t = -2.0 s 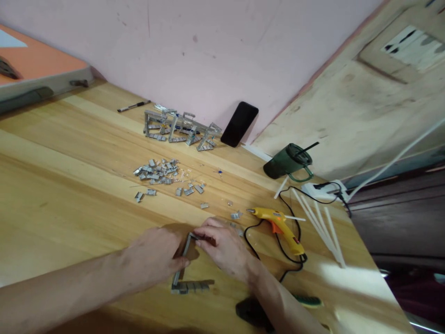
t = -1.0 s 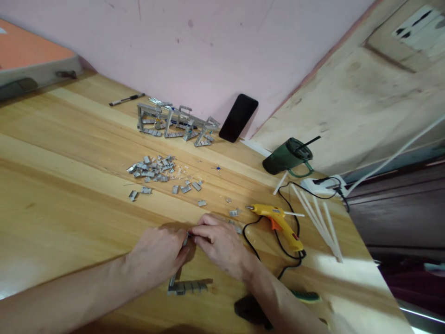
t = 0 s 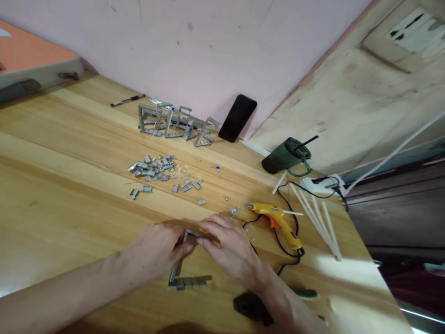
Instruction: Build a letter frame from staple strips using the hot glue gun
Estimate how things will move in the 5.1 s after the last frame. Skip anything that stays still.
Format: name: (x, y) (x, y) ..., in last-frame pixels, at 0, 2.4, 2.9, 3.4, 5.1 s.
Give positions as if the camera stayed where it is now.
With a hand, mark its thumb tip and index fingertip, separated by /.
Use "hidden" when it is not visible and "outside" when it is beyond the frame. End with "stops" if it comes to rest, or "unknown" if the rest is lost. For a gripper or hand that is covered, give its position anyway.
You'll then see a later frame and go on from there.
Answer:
wide ribbed staple base plate: (188, 284) (185, 291) (184, 292) (187, 288) (206, 315)
left hand: (187, 241)/(181, 245) (168, 281)/(171, 284) (168, 286)/(169, 283) (168, 289)/(170, 276) unknown

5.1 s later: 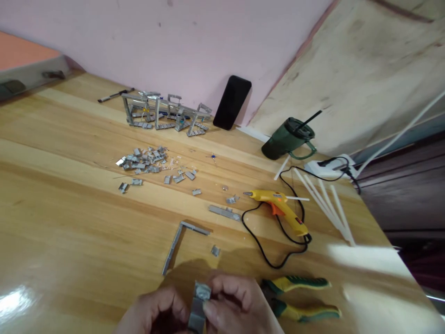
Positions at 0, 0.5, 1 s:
wide ribbed staple base plate: (199, 309) (199, 322) (201, 331)
right hand: (203, 305)/(203, 314) (205, 319)/(207, 318) (205, 321)/(203, 321)

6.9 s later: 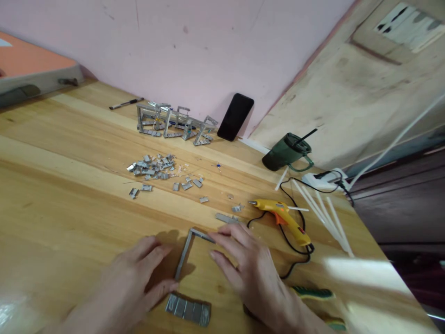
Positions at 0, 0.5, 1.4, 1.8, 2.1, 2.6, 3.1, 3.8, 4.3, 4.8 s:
small blue-headed pin: (218, 166) (218, 166) (218, 166) (218, 166) (218, 166) (218, 166) (218, 166) (216, 184) (219, 186) (219, 186)
left hand: (170, 278)/(174, 253) (178, 291)/(190, 239) (176, 242)/(174, 236) (179, 215)/(183, 202) (176, 215)/(182, 203) (173, 214)/(179, 205) (170, 215)/(176, 207) (160, 197)/(161, 193) (180, 208)/(178, 214) (182, 210)/(182, 211)
right hand: (215, 249)/(207, 241) (202, 239)/(193, 233) (265, 237)/(266, 249) (249, 211)/(245, 214) (232, 195)/(230, 197) (243, 189)/(238, 191) (231, 180)/(231, 179) (216, 190)/(217, 185) (224, 235)/(227, 236) (226, 267)/(222, 270)

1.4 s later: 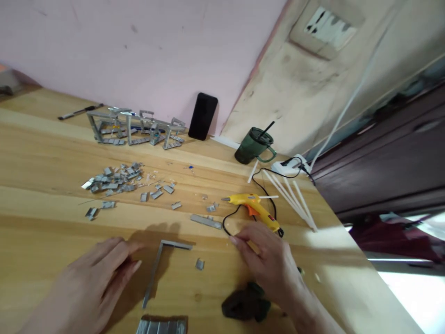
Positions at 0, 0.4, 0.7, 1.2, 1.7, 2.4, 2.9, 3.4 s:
small blue-headed pin: (191, 167) (191, 167) (191, 167) (191, 167) (191, 167) (190, 187) stops
left hand: (140, 262)/(142, 253) (147, 229)/(153, 213) (144, 230)/(151, 215) (141, 229)/(148, 217) (138, 230)/(145, 220) (118, 215)/(122, 209) (145, 222)/(147, 228) (147, 224)/(150, 224)
right hand: (236, 233)/(238, 245) (223, 209)/(220, 213) (206, 196)/(206, 198) (215, 188)/(212, 190) (205, 180)/(205, 180) (191, 193)/(193, 188) (199, 239)/(202, 239) (204, 271)/(201, 275)

